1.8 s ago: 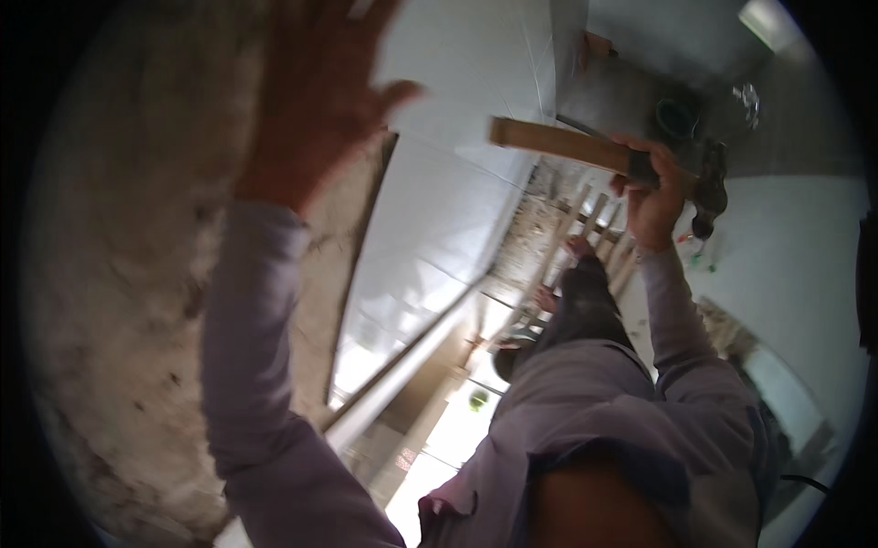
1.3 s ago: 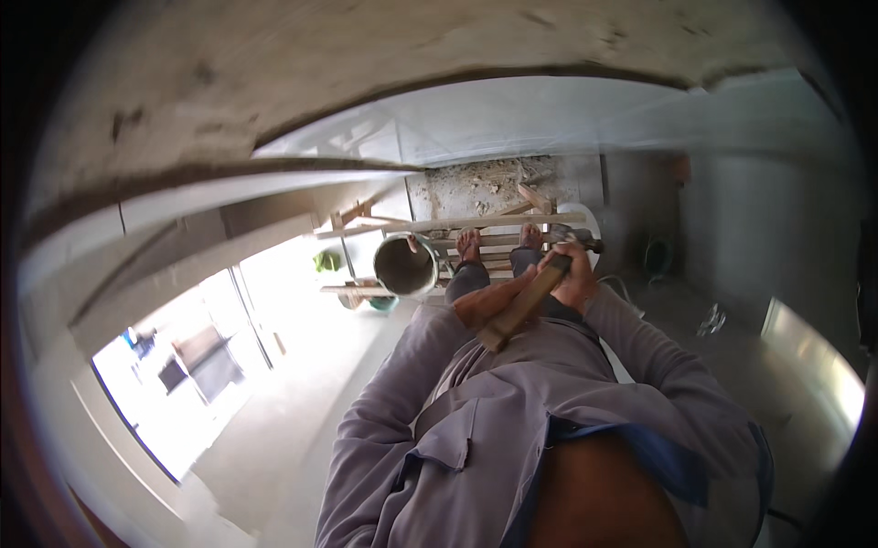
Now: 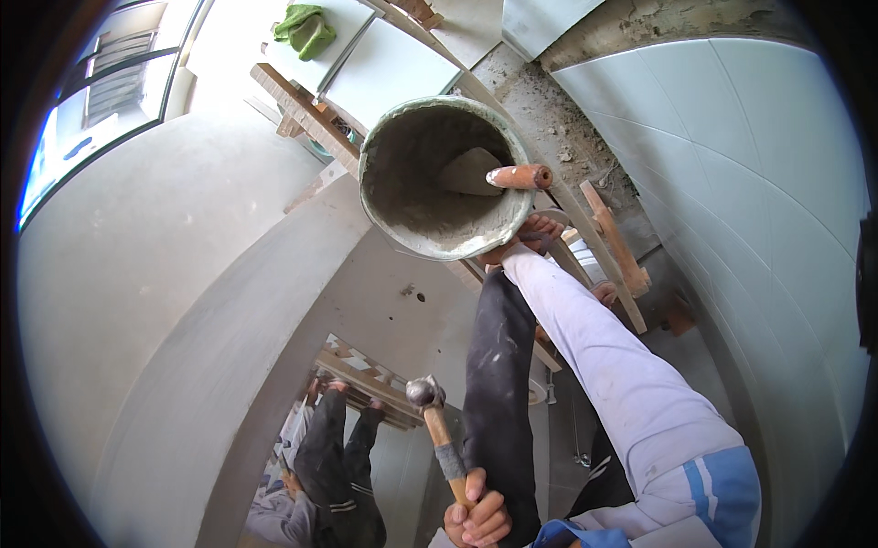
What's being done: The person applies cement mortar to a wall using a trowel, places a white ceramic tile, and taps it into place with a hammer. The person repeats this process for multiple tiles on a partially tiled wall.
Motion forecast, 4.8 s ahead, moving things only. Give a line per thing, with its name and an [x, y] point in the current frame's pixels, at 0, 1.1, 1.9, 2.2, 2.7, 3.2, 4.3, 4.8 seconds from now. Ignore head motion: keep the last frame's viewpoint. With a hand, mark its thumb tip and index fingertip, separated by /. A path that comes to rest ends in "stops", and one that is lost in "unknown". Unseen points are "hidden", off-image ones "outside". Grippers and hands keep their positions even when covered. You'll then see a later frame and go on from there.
wooden-handled ball-peen hammer: [446, 452] [491, 416] [352, 267] [395, 256] [361, 351] [398, 376] [357, 453] [391, 386]
metal putty knife: hidden [785, 523] hidden hidden hidden hidden outside outside
left hand: [459, 511]/[471, 495] [516, 390]/[506, 403] [377, 291]/[364, 290] [413, 281]/[397, 283] [398, 366]/[375, 374] [421, 385]/[399, 395] [372, 460]/[364, 468] [521, 388]/[493, 408]

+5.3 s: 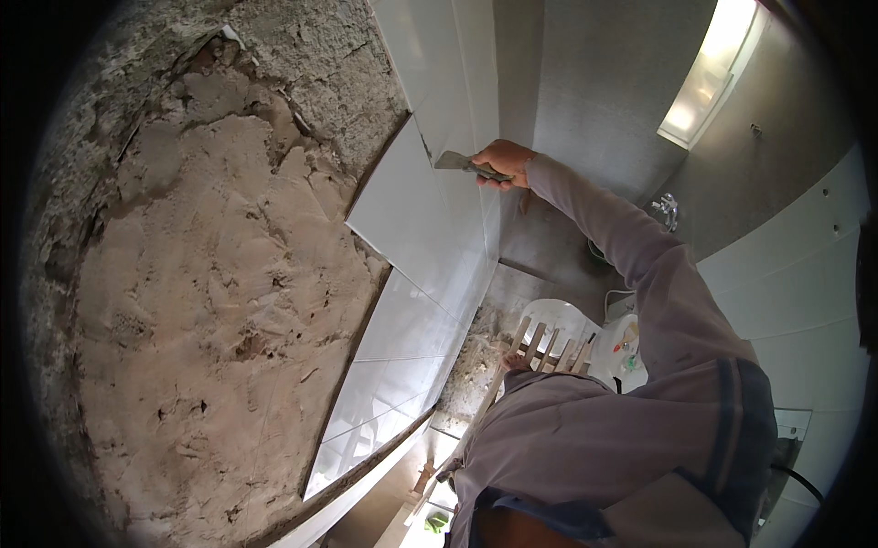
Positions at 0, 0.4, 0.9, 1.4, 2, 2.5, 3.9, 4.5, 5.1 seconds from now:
wooden-handled ball-peen hammer: [456, 494] [461, 481] [465, 465] [538, 458] [556, 459] [464, 437] [515, 303] [500, 302] [500, 297]
metal putty knife: [472, 166] [472, 142] [502, 158] [462, 443] [493, 445] hidden hidden hidden hidden
left hand: [463, 466]/[466, 472] [461, 455]/[465, 461] [467, 459]/[473, 464] [531, 452]/[535, 452] [554, 456]/[556, 451] [495, 459]/[485, 457] [375, 208]/[438, 185] stops
right hand: [473, 159]/[471, 170] [474, 133]/[473, 148] [516, 155]/[506, 173] [467, 443]/[466, 437] [498, 442]/[497, 436] [448, 437]/[463, 438] [524, 319]/[519, 294] [512, 315]/[505, 294] [519, 311]/[510, 290]

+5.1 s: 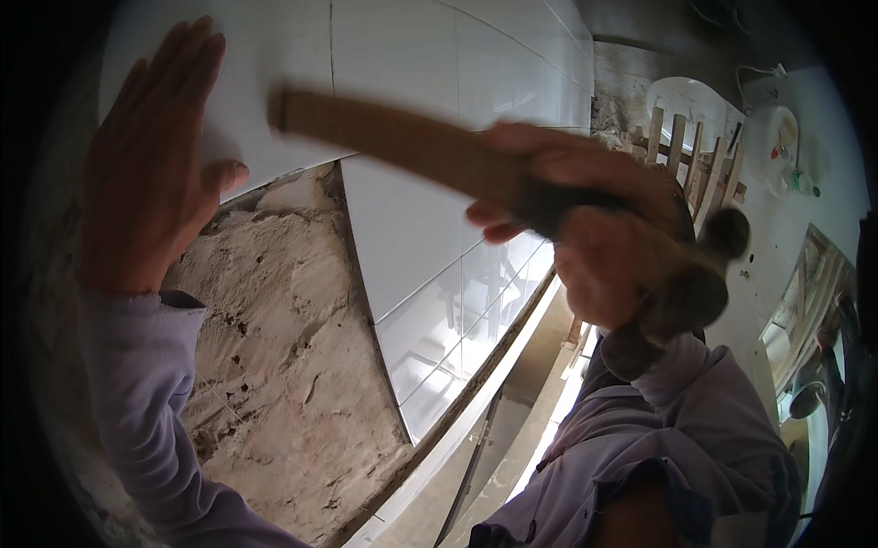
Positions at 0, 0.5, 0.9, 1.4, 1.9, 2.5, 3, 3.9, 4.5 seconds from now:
wooden-handled ball-peen hammer: [514, 189] [515, 182] [508, 175] [504, 163] [500, 119] [465, 131] [482, 58] outside outside
left hand: [194, 156]/[218, 34] [197, 159]/[219, 32] [194, 161]/[209, 41] [177, 152]/[203, 50] [193, 133]/[209, 38] [187, 130]/[170, 14] [183, 142]/outside unknown
right hand: [599, 225]/[547, 145] [602, 211]/[549, 133] [593, 194]/[540, 120] [611, 182]/[552, 97] [621, 172]/[545, 78] [571, 160]/[516, 87] [606, 93]/[538, 29] outside outside

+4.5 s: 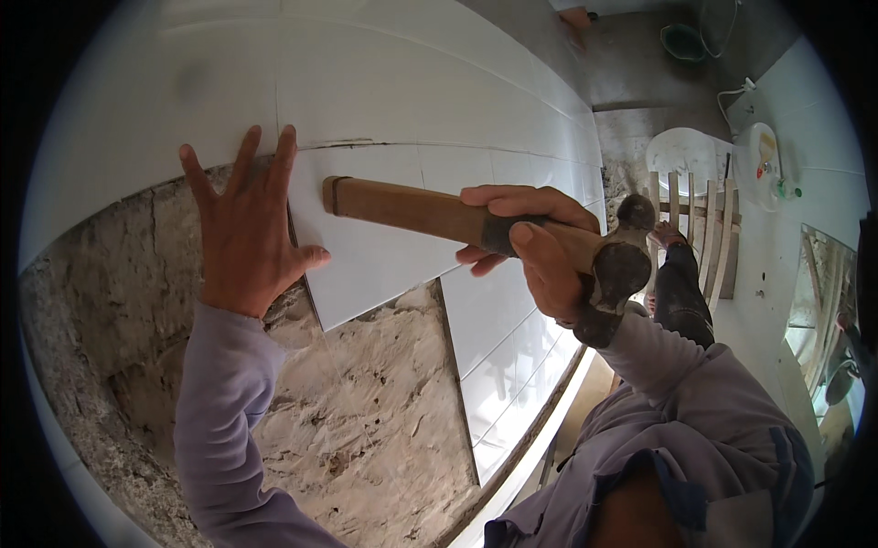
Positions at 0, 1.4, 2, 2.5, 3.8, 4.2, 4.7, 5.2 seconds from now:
wooden-handled ball-peen hammer: [487, 230] [490, 217] [500, 238] [530, 259] [503, 258] [500, 252] stops
left hand: [328, 263]/[292, 129] [303, 254]/[293, 134] [278, 253]/[289, 139] [261, 232]/[287, 131] [331, 249]/[290, 129] [338, 248]/[292, 128] [305, 266]/[279, 152] [306, 264]/[283, 151]
right hand: [531, 222]/[503, 202] [526, 216]/[492, 195] [528, 232]/[497, 210] [558, 254]/[531, 234] [542, 257]/[515, 235] [531, 257]/[504, 234] stops

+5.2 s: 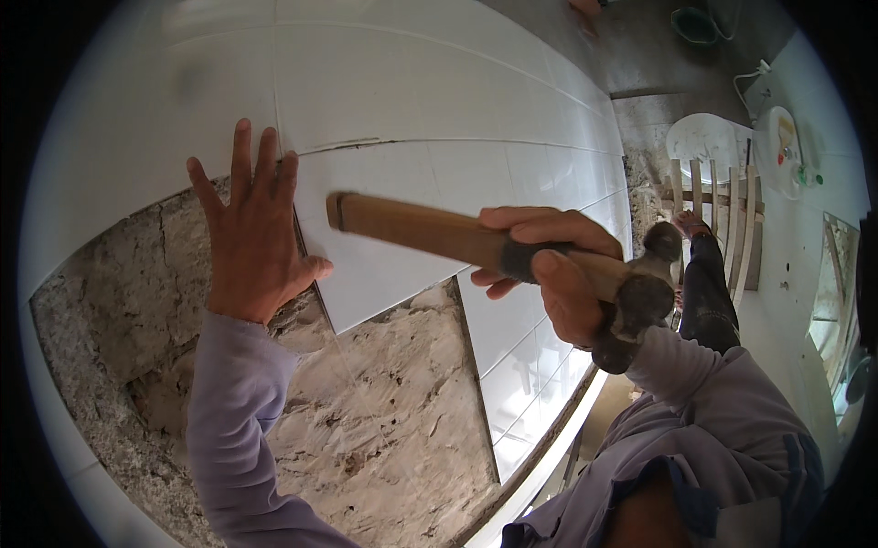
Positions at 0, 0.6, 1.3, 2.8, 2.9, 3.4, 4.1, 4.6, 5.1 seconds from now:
wooden-handled ball-peen hammer: [505, 253] [509, 242] [564, 238] [555, 270] [546, 267] [546, 270] [636, 221] [527, 243] [533, 211]
left hand: [318, 269]/[289, 157] [317, 269]/[294, 149] [388, 244]/[397, 150] [344, 275]/[360, 182] [348, 274]/[361, 181] [356, 280]/[362, 184] [442, 377]/[388, 371] [355, 354]/[365, 361] [440, 294]/[462, 250]
right hand: [542, 258]/[516, 232] [539, 254]/[515, 229] [583, 253]/[569, 229] [582, 271]/[557, 246] [581, 266]/[555, 241] [577, 268]/[552, 245] [668, 210]/[644, 192] [573, 220]/[538, 200] [584, 183]/[543, 161]

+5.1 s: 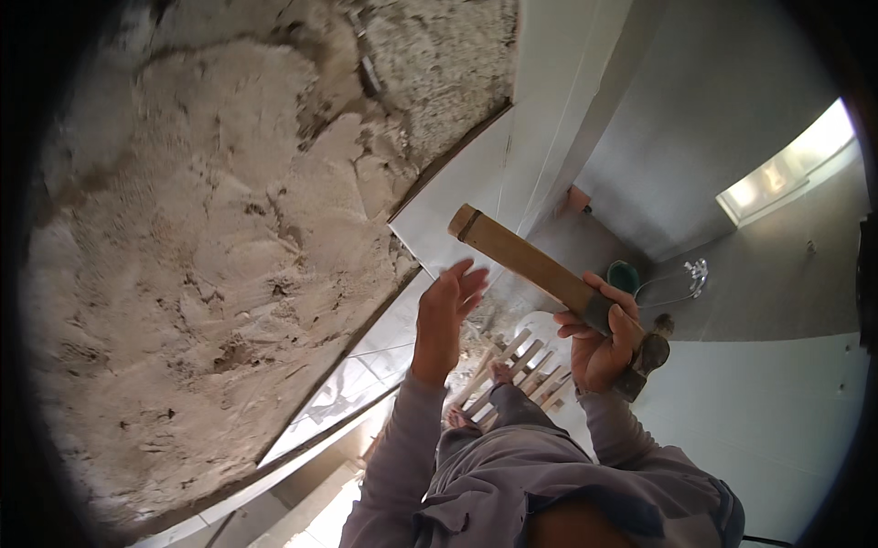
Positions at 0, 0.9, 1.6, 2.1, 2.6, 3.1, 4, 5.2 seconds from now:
wooden-handled ball-peen hammer: [576, 296] [520, 325] [513, 339] [519, 340] [521, 334] [507, 332] [563, 334] [568, 352]
left hand: [448, 276]/[469, 263] [423, 234]/[455, 210] [448, 236]/[454, 207] [441, 230]/[456, 206] [448, 235]/[460, 210] [454, 236]/[461, 208] [405, 292]/[405, 266] [415, 287]/[311, 301]
right hand: [619, 308]/[604, 285] [560, 365]/[559, 331] [543, 378]/[546, 345] [553, 380]/[549, 347] [551, 374]/[554, 341] [550, 378]/[548, 347] [602, 358]/[592, 333] [599, 357]/[590, 343]

